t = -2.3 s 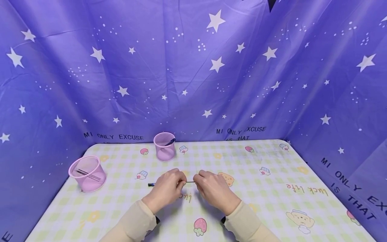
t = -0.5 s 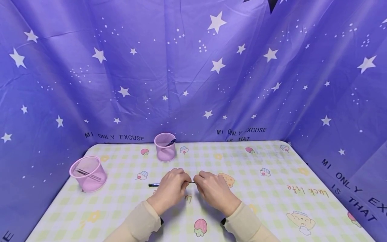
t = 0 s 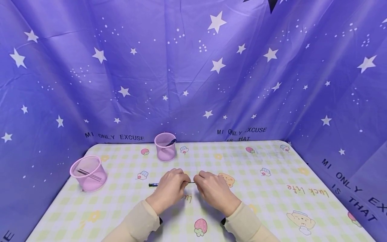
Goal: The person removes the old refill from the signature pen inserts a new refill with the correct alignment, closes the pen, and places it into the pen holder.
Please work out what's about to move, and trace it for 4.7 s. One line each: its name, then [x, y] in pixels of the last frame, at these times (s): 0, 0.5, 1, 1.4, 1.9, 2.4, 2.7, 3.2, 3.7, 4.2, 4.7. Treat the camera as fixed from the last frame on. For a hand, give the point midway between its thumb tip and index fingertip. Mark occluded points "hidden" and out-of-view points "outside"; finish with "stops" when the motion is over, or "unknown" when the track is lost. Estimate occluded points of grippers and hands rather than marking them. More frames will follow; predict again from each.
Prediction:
thin pen refill: [191, 182] [190, 183] [190, 183] [189, 183] [186, 183] [184, 182] [180, 180] [176, 178] [173, 176] [173, 174] [174, 173]
left hand: [193, 184] [190, 184] [190, 184] [189, 184] [186, 184] [184, 184] [180, 183] [175, 181] [173, 179] [175, 175] [176, 174]

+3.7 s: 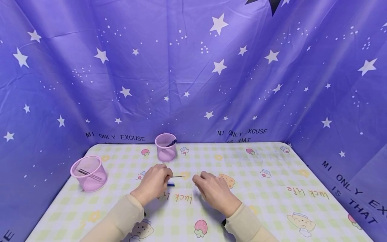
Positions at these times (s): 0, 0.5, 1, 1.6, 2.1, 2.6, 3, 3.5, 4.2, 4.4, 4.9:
left hand: [173, 179] [175, 175] [177, 175] [179, 177] [178, 178] [177, 178] [178, 178] [178, 178] [170, 177] [168, 177] [163, 179]

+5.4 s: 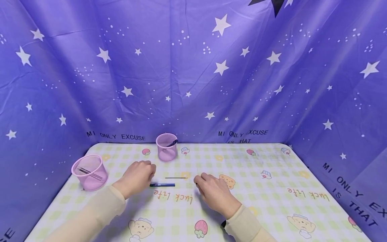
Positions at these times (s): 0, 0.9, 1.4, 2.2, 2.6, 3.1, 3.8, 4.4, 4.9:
left hand: [154, 177] [131, 171] [116, 167] [99, 167] [89, 167] [92, 168] [95, 167] stops

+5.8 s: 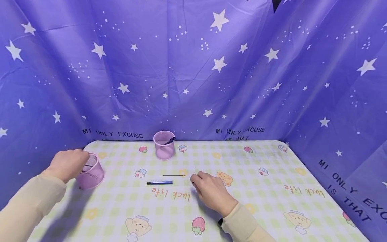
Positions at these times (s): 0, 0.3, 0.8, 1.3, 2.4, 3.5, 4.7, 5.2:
thin pen refill: [86, 165] [84, 164] [81, 158] [82, 155] [101, 155] [119, 164] [128, 172] [133, 172]
left hand: [83, 165] [82, 164] [78, 162] [80, 163] [102, 160] [123, 164] [132, 162] [136, 163]

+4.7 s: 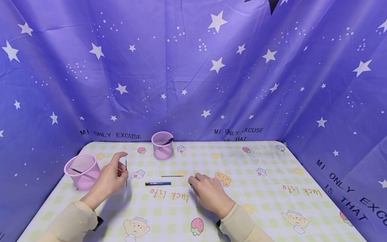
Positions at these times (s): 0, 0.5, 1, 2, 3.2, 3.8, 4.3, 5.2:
thin pen refill: [126, 173] [132, 173] [138, 172] [151, 175] [165, 178] [169, 179] [172, 180] [176, 182]
left hand: [130, 163] [134, 164] [138, 167] [152, 174] [168, 178] [171, 179] [173, 180] [179, 182]

